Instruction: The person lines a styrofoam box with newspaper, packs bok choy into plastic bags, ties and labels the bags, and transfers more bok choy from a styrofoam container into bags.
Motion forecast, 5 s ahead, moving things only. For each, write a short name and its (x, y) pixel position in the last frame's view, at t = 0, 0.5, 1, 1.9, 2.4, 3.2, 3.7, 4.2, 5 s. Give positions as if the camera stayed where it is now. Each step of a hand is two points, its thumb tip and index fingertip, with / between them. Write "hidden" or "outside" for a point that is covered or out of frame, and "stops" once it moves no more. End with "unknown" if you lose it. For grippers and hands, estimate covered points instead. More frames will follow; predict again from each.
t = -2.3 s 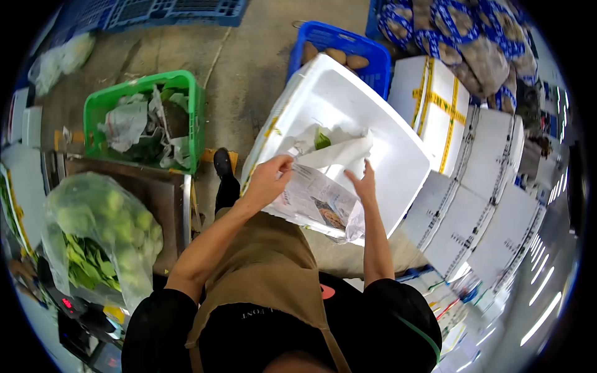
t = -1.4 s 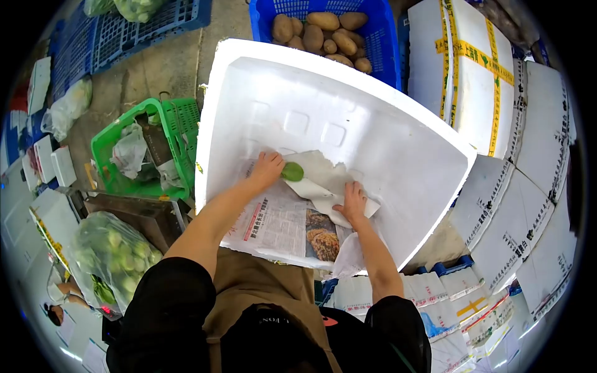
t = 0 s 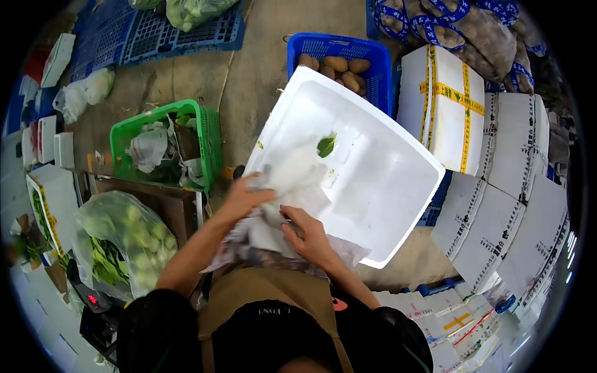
newspaper lining sheets: (280, 219) (126, 143) (151, 154) stops
loose green leaf: (326, 145) (326, 145) (320, 144) hidden hidden hidden hidden hidden (106, 193)
strip of red and white labels: hidden hidden hidden (145, 341) (145, 323) (139, 341) (145, 335) (164, 330) (171, 330)
left hand: (271, 193)/(268, 180) (115, 154)/(105, 152) (214, 178)/(210, 169) (171, 306)/(171, 304) (149, 318)/(150, 322) (138, 336)/(137, 332) (142, 338)/(139, 334) (151, 333)/(146, 334) (137, 313)/(132, 309)
right hand: (291, 222)/(290, 204) (329, 160)/(337, 150) (319, 149)/(323, 143) (147, 198)/(147, 193) (112, 268)/(119, 265) (133, 338)/(129, 341) (130, 339)/(129, 337) (60, 214)/(62, 211) (98, 239)/(95, 222)

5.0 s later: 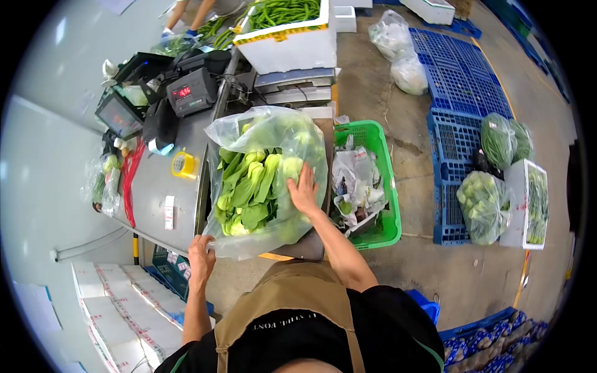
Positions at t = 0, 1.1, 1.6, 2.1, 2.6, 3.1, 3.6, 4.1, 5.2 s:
clear plastic bag of bok choy: (266, 182) (233, 192) (217, 218) (238, 208) (245, 211) (234, 214) (246, 215) (225, 220) (237, 213)
handful of bok choy: hidden hidden hidden hidden hidden hidden hidden (197, 199) (115, 240)
left hand: (210, 250)/(211, 240) (171, 231)/(170, 228) (142, 227)/(147, 217) (213, 215)/(223, 183) (233, 230)/(236, 231) (196, 231)/(201, 213) (181, 233)/(186, 225) (178, 235)/(182, 229) (96, 250)/(100, 237)
right hand: (288, 179)/(305, 164) (211, 106)/(218, 116) (184, 166)/(201, 167) (212, 218)/(218, 188) (270, 215)/(256, 202) (216, 214)/(210, 207) (214, 212)/(212, 208) (205, 200)/(194, 190) (253, 187)/(247, 185)

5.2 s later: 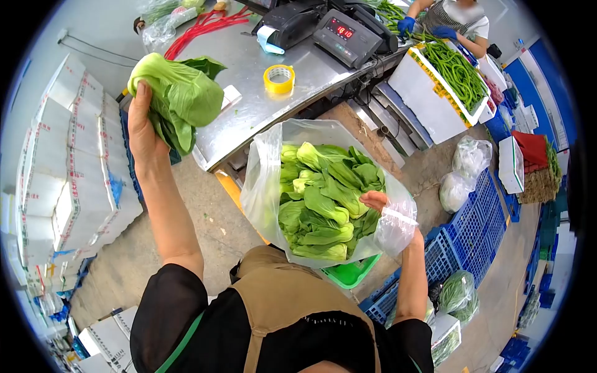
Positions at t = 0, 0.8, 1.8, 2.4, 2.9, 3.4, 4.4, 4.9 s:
clear plastic bag of bok choy: (325, 196) (328, 198) (326, 191) (328, 196) (333, 203) (336, 196) (334, 202) (342, 203)
handful of bok choy: (179, 96) (206, 112) (313, 153) hidden hidden hidden hidden hidden
left hand: (138, 83)/(157, 69) (181, 88)/(192, 84) (252, 155)/(257, 156) (294, 195)/(299, 193) (351, 251)/(370, 213) (347, 253)/(336, 248) (303, 184)/(300, 191) (318, 187)/(318, 199)
right hand: (383, 209)/(371, 196) (413, 222)/(409, 213) (325, 165)/(327, 140) (351, 226)/(379, 206) (349, 232)/(354, 201) (339, 217)/(317, 202) (360, 226)/(362, 238) (378, 230)/(371, 230)

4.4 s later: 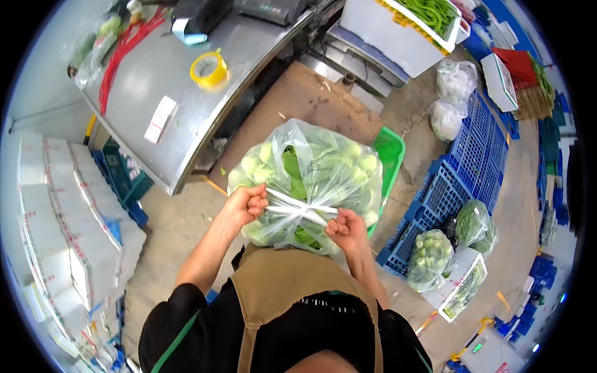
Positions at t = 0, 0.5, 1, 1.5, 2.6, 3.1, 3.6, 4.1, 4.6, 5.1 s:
clear plastic bag of bok choy: (306, 186) (308, 190) (317, 195) (310, 188) (326, 193) (321, 206) (385, 242) (455, 228) (487, 175) (497, 160)
left hand: (262, 182)/(261, 191) (268, 194)/(273, 206) (312, 218)/(316, 205) (313, 169)/(316, 161) (336, 261)/(347, 252) (249, 247)/(253, 242) (335, 271)/(339, 252) (445, 235)/(443, 229) (493, 166)/(490, 167) (502, 148)/(501, 152)
right hand: (339, 209)/(345, 222) (356, 217)/(347, 220) (329, 226)/(311, 192) (297, 243)/(308, 239) (328, 228)/(329, 224) (372, 259)/(369, 262) (450, 288)/(452, 289) (506, 259)/(505, 261) (530, 190)/(529, 195) (532, 168)/(531, 172)

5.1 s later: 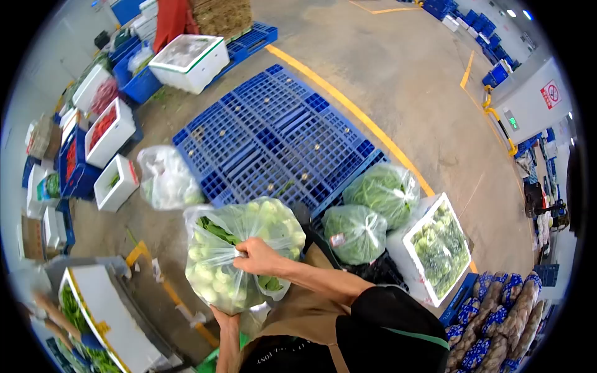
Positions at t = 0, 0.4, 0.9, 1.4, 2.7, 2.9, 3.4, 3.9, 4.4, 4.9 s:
clear plastic bag of bok choy: (244, 252) (315, 146) (334, 136) stops
left hand: (211, 296)/(221, 284) (298, 193)/(300, 197) (270, 225)/(273, 231) (258, 239)/(260, 243) outside outside outside outside outside outside
right hand: (238, 260)/(252, 259) (314, 140)/(317, 143) (333, 132)/(334, 121) (315, 341)/(315, 339) outside outside outside outside outside outside

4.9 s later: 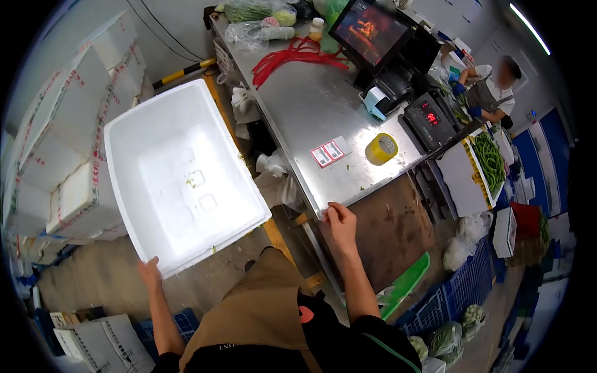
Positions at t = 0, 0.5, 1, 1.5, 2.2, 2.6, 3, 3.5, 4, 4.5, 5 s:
empty white styrofoam box: (185, 177) (185, 130) (180, 98) (193, 78) stops
empty plastic bag: (276, 185) (276, 185) (276, 185) (276, 185) (275, 191) (263, 203) (274, 203) (274, 195) (269, 192) (258, 183) (254, 170)
left hand: (155, 259)/(148, 253) (146, 174)/(140, 171) (143, 115)/(141, 116) (182, 96)/(180, 99) (278, 152)/(281, 151) (261, 179)/(269, 177) (266, 188)/(268, 191) (263, 189)/(261, 186) (256, 183)/(253, 180) (249, 165)/(250, 161) (252, 143)/(256, 138)
right hand: (330, 209)/(327, 205) (257, 169)/(256, 164) (263, 145)/(263, 140) (234, 156)/(238, 153) (217, 208)/(223, 205) (226, 243)/(232, 241) (225, 239)/(231, 236) (223, 239)/(228, 235) (231, 238)/(235, 234) (234, 227)/(240, 226) (238, 205)/(243, 203)

